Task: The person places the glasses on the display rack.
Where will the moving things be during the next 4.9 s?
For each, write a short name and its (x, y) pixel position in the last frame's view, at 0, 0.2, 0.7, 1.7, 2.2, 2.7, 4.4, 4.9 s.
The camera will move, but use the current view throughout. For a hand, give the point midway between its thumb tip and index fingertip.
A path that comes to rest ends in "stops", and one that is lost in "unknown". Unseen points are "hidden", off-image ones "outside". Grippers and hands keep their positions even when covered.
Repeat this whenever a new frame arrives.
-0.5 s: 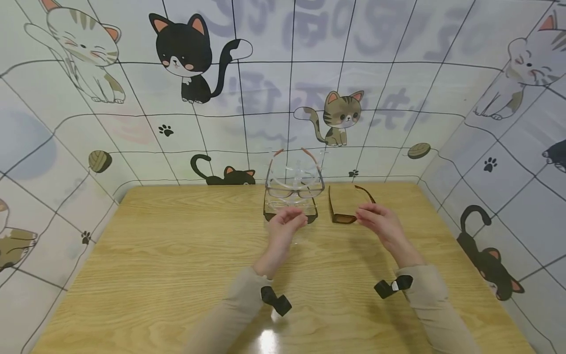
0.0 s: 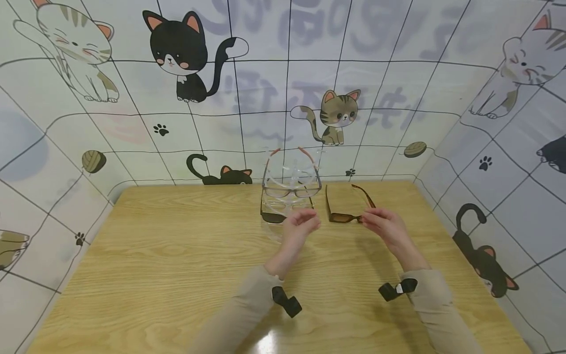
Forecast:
brown sunglasses: (353, 216) (353, 216) (353, 216) (353, 216) (354, 216) (360, 220) (389, 224) (391, 216)
left hand: (322, 216) (330, 218) (338, 219) (336, 216) (335, 214) (340, 215) (356, 208) (355, 198)
right hand: (368, 213) (373, 215) (384, 215) (387, 207) (385, 210) (390, 214) unknown

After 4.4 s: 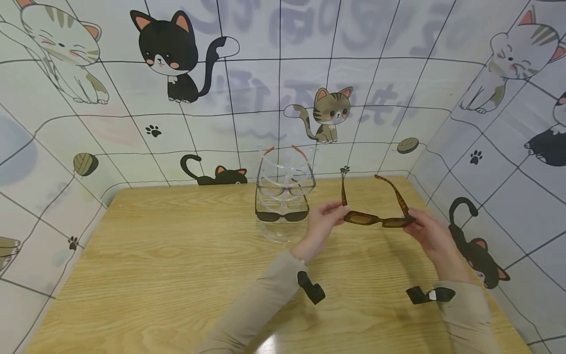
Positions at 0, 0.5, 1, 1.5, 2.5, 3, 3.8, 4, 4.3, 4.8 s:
brown sunglasses: (380, 219) (381, 210) (372, 197) (349, 185) (303, 171) (291, 169) stops
left hand: (350, 205) (349, 195) (337, 181) (312, 168) (267, 157) (257, 156) (255, 159) stops

